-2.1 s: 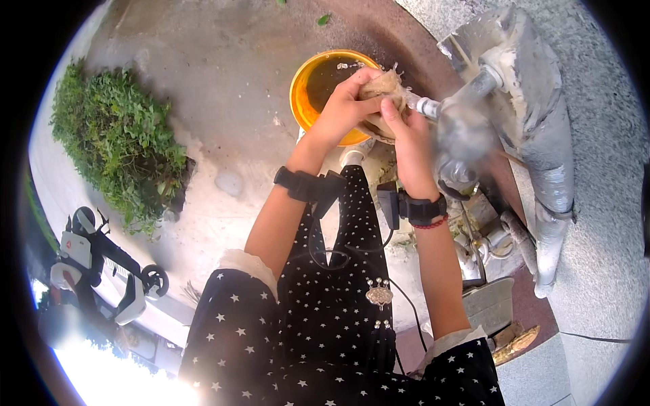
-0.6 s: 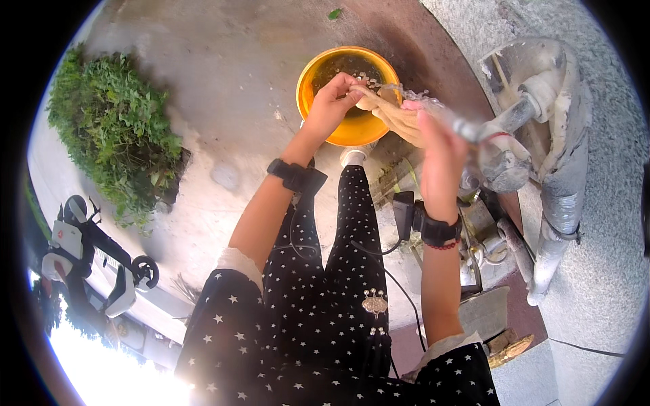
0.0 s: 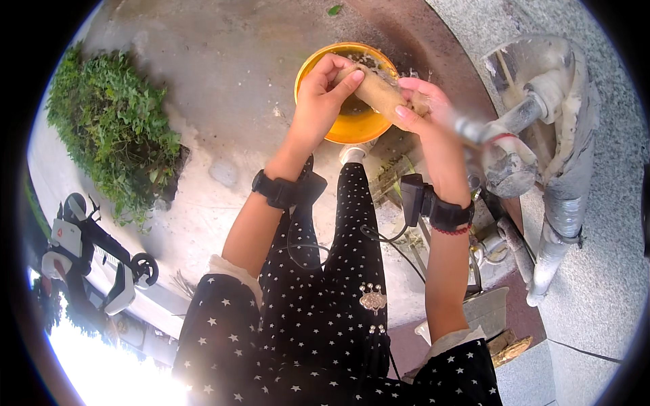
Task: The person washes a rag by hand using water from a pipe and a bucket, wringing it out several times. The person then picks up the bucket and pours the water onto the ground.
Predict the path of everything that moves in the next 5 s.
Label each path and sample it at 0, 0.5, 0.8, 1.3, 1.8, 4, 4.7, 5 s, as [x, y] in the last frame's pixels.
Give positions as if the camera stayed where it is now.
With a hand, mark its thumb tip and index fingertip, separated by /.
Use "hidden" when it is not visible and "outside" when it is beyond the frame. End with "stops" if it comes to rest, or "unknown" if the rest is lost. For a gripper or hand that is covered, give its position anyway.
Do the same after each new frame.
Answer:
beige cloth rag: [381, 94] [398, 93] [402, 109] [407, 116] [398, 99] [406, 105] [398, 106] [392, 107]
left hand: [358, 73]/[357, 69] [381, 92]/[384, 89] [403, 95]/[406, 93] [415, 90]/[417, 91] [380, 73]/[383, 79] [393, 96]/[394, 83] [398, 98]/[418, 78] [372, 72]/[381, 62]
right hand: [400, 110]/[405, 82] [428, 90]/[428, 71] [419, 102]/[418, 95] [431, 98]/[421, 92] [433, 98]/[427, 84] [400, 98]/[409, 98] [406, 93]/[405, 84] [403, 92]/[400, 84]

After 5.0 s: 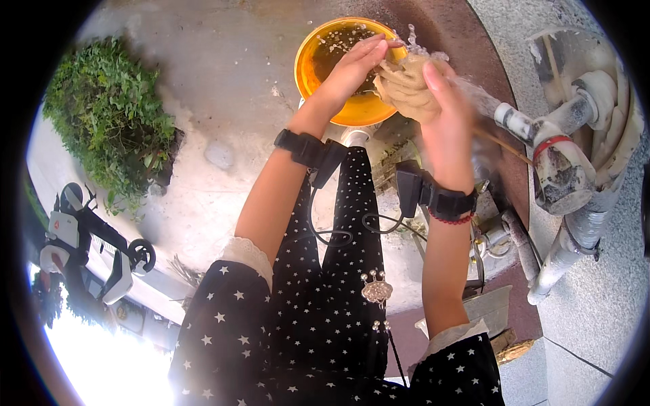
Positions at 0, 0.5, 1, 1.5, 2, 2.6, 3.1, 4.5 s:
beige cloth rag: [408, 86] [407, 63] [398, 71] [413, 74] [421, 69] [420, 64] [402, 79] [403, 71]
left hand: [384, 46]/[393, 36] [382, 27]/[406, 39] [393, 36]/[404, 48] [372, 66]/[391, 88] [412, 45]/[415, 43] [407, 45]/[429, 44] [410, 53]/[426, 62] [386, 44]/[398, 45]
right hand: [423, 69]/[418, 60] [414, 69]/[424, 52] [429, 45]/[420, 55] [476, 63]/[440, 48] [475, 73]/[455, 64] [456, 82]/[461, 59] [409, 48]/[418, 52] [444, 61]/[442, 60]

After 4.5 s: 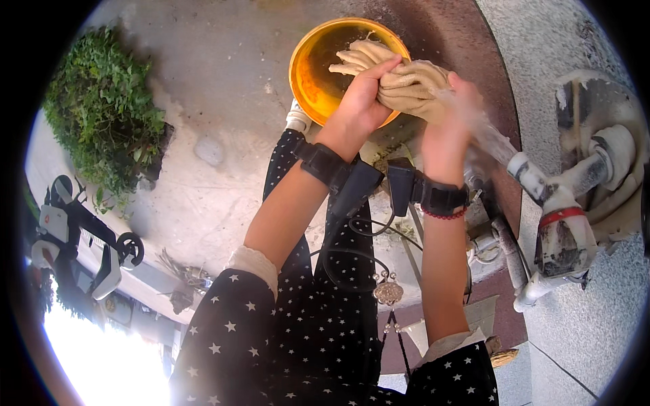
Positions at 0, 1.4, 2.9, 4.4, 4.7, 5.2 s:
beige cloth rag: [406, 84] [386, 90] [410, 78] [427, 71] [405, 77] [358, 95]
left hand: [390, 52]/[402, 53] [375, 54]/[401, 68] [395, 40]/[407, 64] [389, 54]/[402, 60] [398, 64]/[404, 71] [358, 61]/[374, 77]
right hand: [453, 78]/[450, 76] [435, 105]/[427, 95] [416, 72]/[405, 64] [403, 75]/[404, 66] [412, 65]/[406, 59] [388, 69]/[365, 58]

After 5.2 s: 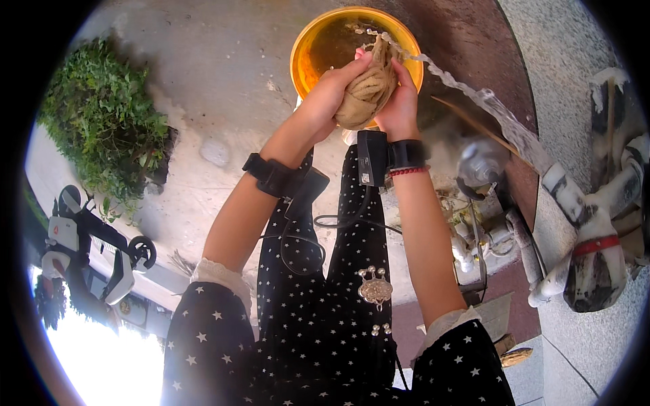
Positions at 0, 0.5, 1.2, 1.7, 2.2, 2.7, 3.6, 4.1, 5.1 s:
beige cloth rag: [368, 89] [381, 67] [384, 65] [384, 59] [382, 44] [389, 57] [403, 68] [377, 69] [385, 87]
left hand: [365, 53]/[384, 69] [349, 77]/[359, 82] [363, 93]/[364, 60] [372, 77]/[362, 63] [374, 65]/[368, 40] [369, 83]/[362, 55] [402, 89]/[399, 64] [368, 80]/[362, 69] [376, 58]/[385, 71]
right hand: [398, 60]/[373, 49] [431, 50]/[401, 27] [429, 71]/[403, 50] [419, 73]/[404, 51] [430, 46]/[404, 33] [411, 77]/[402, 54] [440, 64]/[416, 49] [425, 62]/[394, 46] [393, 62]/[391, 62]

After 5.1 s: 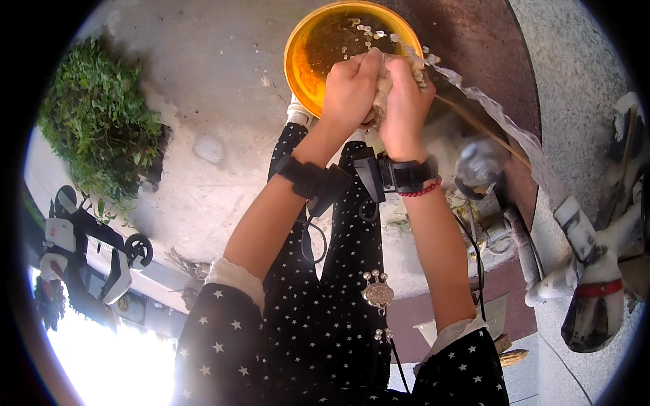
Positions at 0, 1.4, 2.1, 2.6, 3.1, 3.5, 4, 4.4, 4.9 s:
beige cloth rag: [384, 86] [384, 73] [385, 68] [383, 75] [367, 67] [378, 77] [388, 44] [376, 69] [371, 59]
left hand: [375, 55]/[384, 69] [376, 56]/[391, 63] [375, 71]/[382, 78] [365, 81]/[375, 90] [345, 60]/[361, 74] [357, 33]/[394, 57] [337, 58]/[341, 44] [330, 45]/[346, 40] [315, 36]/[342, 34]
right hand: [393, 60]/[392, 60] [432, 58]/[387, 46] [426, 55]/[404, 44] [432, 65]/[401, 48] [419, 45]/[389, 33] [409, 56]/[377, 42] [450, 52]/[421, 29] [428, 62]/[393, 45] [425, 55]/[397, 36]

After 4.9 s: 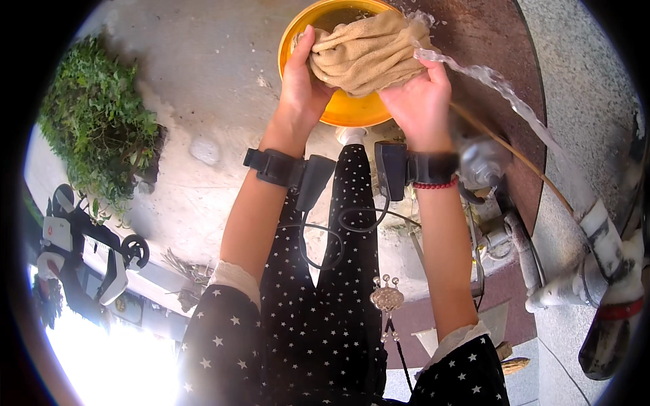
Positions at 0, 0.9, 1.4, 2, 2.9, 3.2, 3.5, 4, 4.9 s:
beige cloth rag: [368, 54] [405, 58] [397, 56] [420, 39] [395, 65] [415, 77] [417, 71] [441, 61] [454, 92]
left hand: [308, 29]/[337, 28] [346, 27]/[364, 26] [341, 28]/[360, 28] [353, 7]/[384, 9] [384, 52]/[398, 55] [392, 57]/[397, 62] [352, 25]/[397, 35] [411, 18]/[434, 32] [394, 60]/[386, 19]
right hand: [425, 49]/[396, 30] [477, 61]/[445, 33] [465, 66]/[434, 42] [446, 50]/[455, 31] [385, 74]/[397, 44] [435, 65]/[427, 58] [444, 60]/[439, 48] [417, 50]/[429, 39] [474, 114]/[490, 69]

